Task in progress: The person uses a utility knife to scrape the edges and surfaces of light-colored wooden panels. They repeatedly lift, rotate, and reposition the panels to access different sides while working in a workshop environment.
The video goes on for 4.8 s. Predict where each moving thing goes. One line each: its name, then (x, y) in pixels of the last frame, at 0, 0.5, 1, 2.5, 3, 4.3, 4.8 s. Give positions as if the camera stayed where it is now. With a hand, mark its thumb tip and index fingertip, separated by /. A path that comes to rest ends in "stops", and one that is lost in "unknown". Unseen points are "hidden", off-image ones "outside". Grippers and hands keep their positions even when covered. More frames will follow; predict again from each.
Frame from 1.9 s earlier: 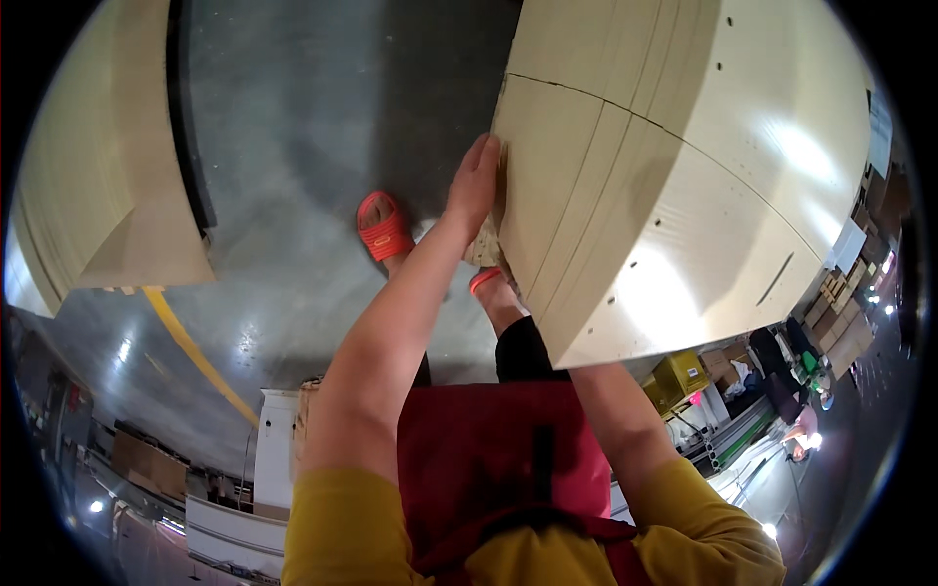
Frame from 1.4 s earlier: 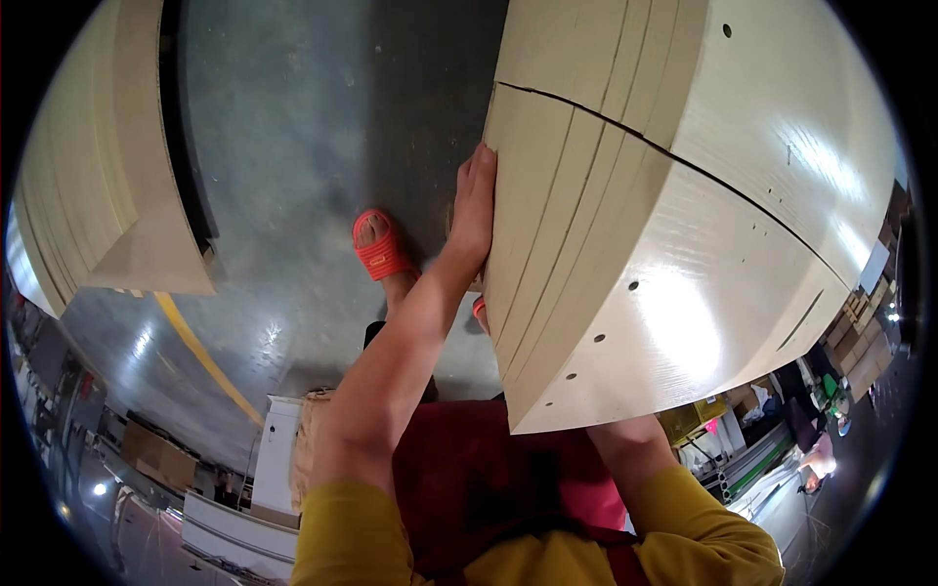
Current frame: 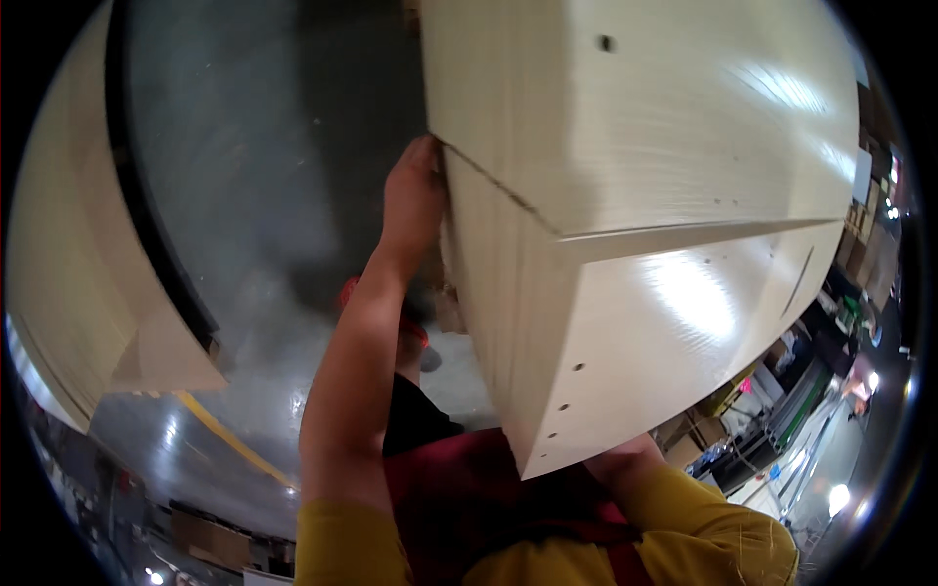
stack of light wooden panels: (616, 322) (611, 314) (601, 355) (723, 239) (723, 239) (700, 236) (701, 238)
left hand: (433, 170)/(447, 141) (436, 176)/(450, 153) (446, 273)/(462, 247) (764, 451)/(753, 434) (866, 277)/(841, 241) (755, 159)/(724, 163) (759, 165)/(727, 168)
right hand: (534, 324)/(521, 320) (524, 328)/(512, 327) (519, 346)/(506, 343) (646, 434)/(639, 416) (712, 357)/(701, 356) (752, 209)/(731, 201) (756, 203)/(734, 200)

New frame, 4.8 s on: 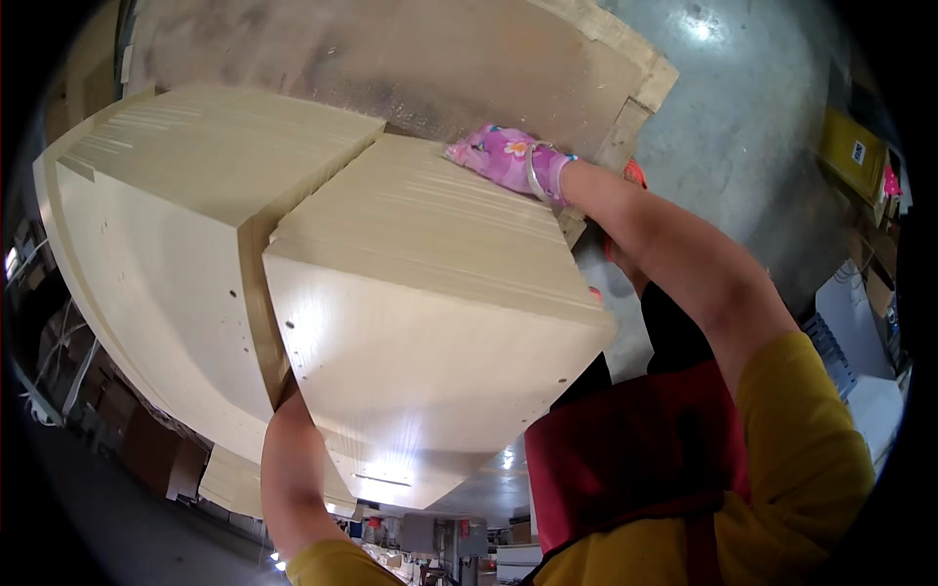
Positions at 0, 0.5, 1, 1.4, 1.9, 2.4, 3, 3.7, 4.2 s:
stack of light wooden panels: (432, 315) (439, 319) (438, 316) (507, 337) (498, 345) (483, 341) (489, 335) (512, 329) (506, 335)
left hand: (312, 303)/(340, 300) (326, 297)/(351, 295) (360, 244)/(383, 246) (425, 215)/(439, 217) (442, 156)/(445, 157) (446, 171)/(447, 158) (448, 154)/(453, 154) (425, 274)/(423, 216) (431, 292)/(426, 229)
right hand: (448, 153)/(462, 156) (465, 163)/(467, 161) (492, 165)/(482, 156) (552, 202)/(537, 189) (589, 213)/(563, 218) (572, 219)/(552, 223) (571, 213)/(553, 219) (612, 246)/(579, 254) (627, 280)/(593, 276)

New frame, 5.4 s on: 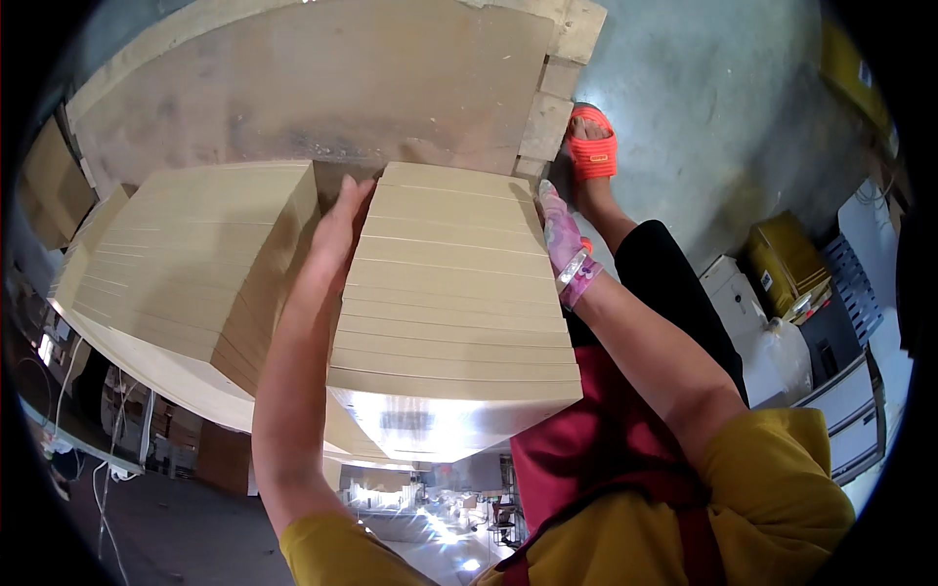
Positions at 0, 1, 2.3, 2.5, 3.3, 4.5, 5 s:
stack of light wooden panels: (451, 315) (435, 320) (428, 325) (430, 326) (473, 315) stops
left hand: (353, 173)/(385, 179) (373, 184)/(387, 191) (354, 183)/(388, 184) (356, 184)/(391, 181) (338, 247)/(374, 221) (477, 432)/(439, 424) (477, 419)/(431, 415)
right hand: (542, 185)/(511, 189) (504, 210)/(507, 197) (518, 202)/(503, 203) (504, 203)/(494, 208) (544, 227)/(502, 231) (381, 403)/(351, 390) (377, 387)/(356, 367)

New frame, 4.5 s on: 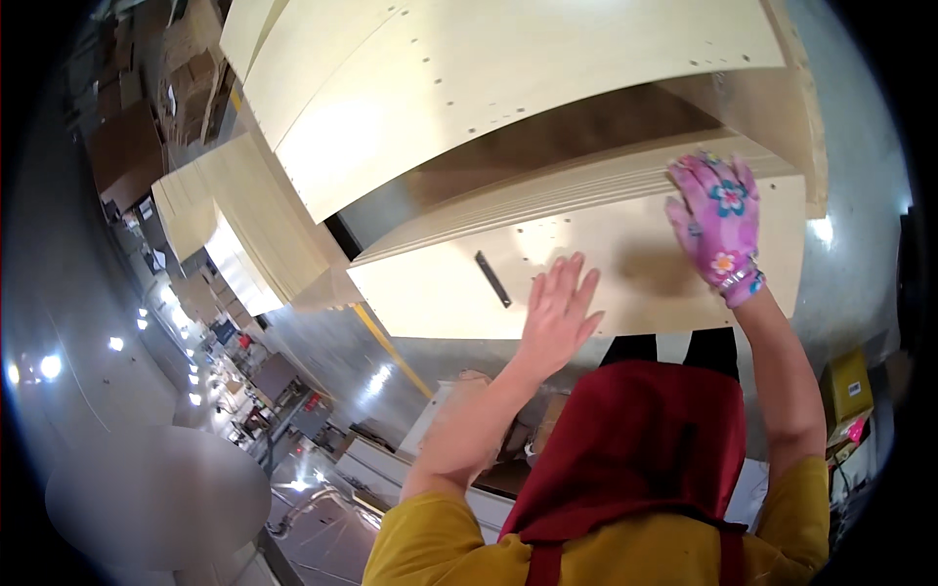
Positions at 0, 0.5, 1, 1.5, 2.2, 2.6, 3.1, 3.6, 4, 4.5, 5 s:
stack of light wooden panels: (586, 256) (586, 256) (586, 256) (586, 256) (570, 231) (563, 226) (580, 219) (587, 231) (569, 254) (556, 249) (567, 233)
left hand: (597, 316)/(594, 274) (607, 304)/(598, 260) (475, 358)/(498, 350) (397, 303)/(407, 281) (444, 287)/(460, 268) (430, 287)/(441, 267) (453, 274)/(477, 255) (467, 267)/(479, 260) (454, 262)/(465, 252) (439, 288)/(451, 265) (445, 284)/(462, 265)
right hand: (678, 203)/(677, 168) (680, 191)/(680, 164) (483, 245)/(460, 196) (368, 275)/(382, 235) (405, 213)/(430, 210) (410, 213)/(432, 203) (413, 208)/(438, 201) (410, 211)/(436, 205) (384, 228)/(407, 223) (388, 206)/(408, 198) (408, 219)/(430, 208)

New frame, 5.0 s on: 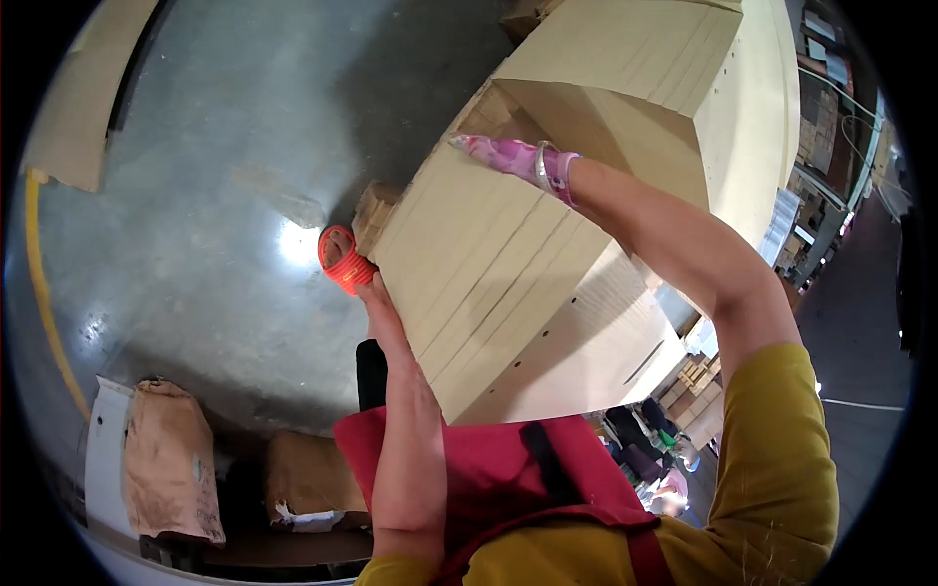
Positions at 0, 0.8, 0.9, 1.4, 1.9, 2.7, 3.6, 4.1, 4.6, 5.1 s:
stack of light wooden panels: (513, 293) (521, 303) (521, 303) (521, 303) (521, 303) (572, 338) (590, 350) (592, 350) (595, 352) (597, 344)
utility knife blade: (643, 362) (643, 362) (648, 353) (650, 339) (684, 377) (614, 298) (617, 281) (621, 289) hidden hidden
left hand: (355, 278)/(382, 257) (573, 427)/(553, 372) (618, 366)/(652, 326) (574, 327)/(612, 300) (636, 347)/(639, 328) (662, 352)/(666, 327) (669, 361)/(670, 332) stops
right hand: (452, 148)/(445, 153) (646, 379)/(656, 365) (627, 365)/(637, 356) (632, 355)/(639, 343) (676, 389)/(675, 379) (610, 305)/(607, 305) (617, 289)/(610, 288) (619, 300)/(617, 294) (639, 311)/(633, 308) (645, 326)/(645, 320)

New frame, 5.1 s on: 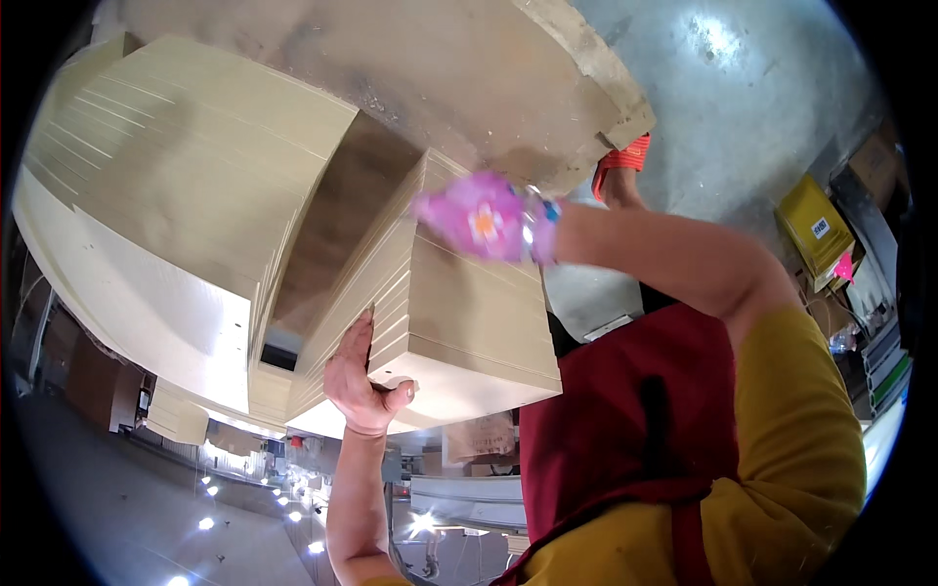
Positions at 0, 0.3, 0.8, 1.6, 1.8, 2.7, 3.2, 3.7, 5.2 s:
utility knife blade: hidden hidden hidden (405, 170) (432, 143) (389, 200) (384, 230) (378, 270) (560, 329)
left hand: (421, 381)/(365, 324) (418, 379)/(362, 324) (415, 377)/(362, 326) (415, 388)/(358, 333) (415, 388)/(357, 331) (405, 396)/(348, 337) (402, 389)/(350, 331) (404, 386)/(351, 328) (396, 339)/(379, 303)
right hand: (445, 226)/(432, 217) (431, 275)/(432, 262) (425, 264)/(442, 265) (441, 175)/(433, 168) (452, 156)/(448, 148) (419, 202)/(413, 196) (434, 204)/(427, 197) (432, 288)/(427, 273) (565, 347)/(559, 347)

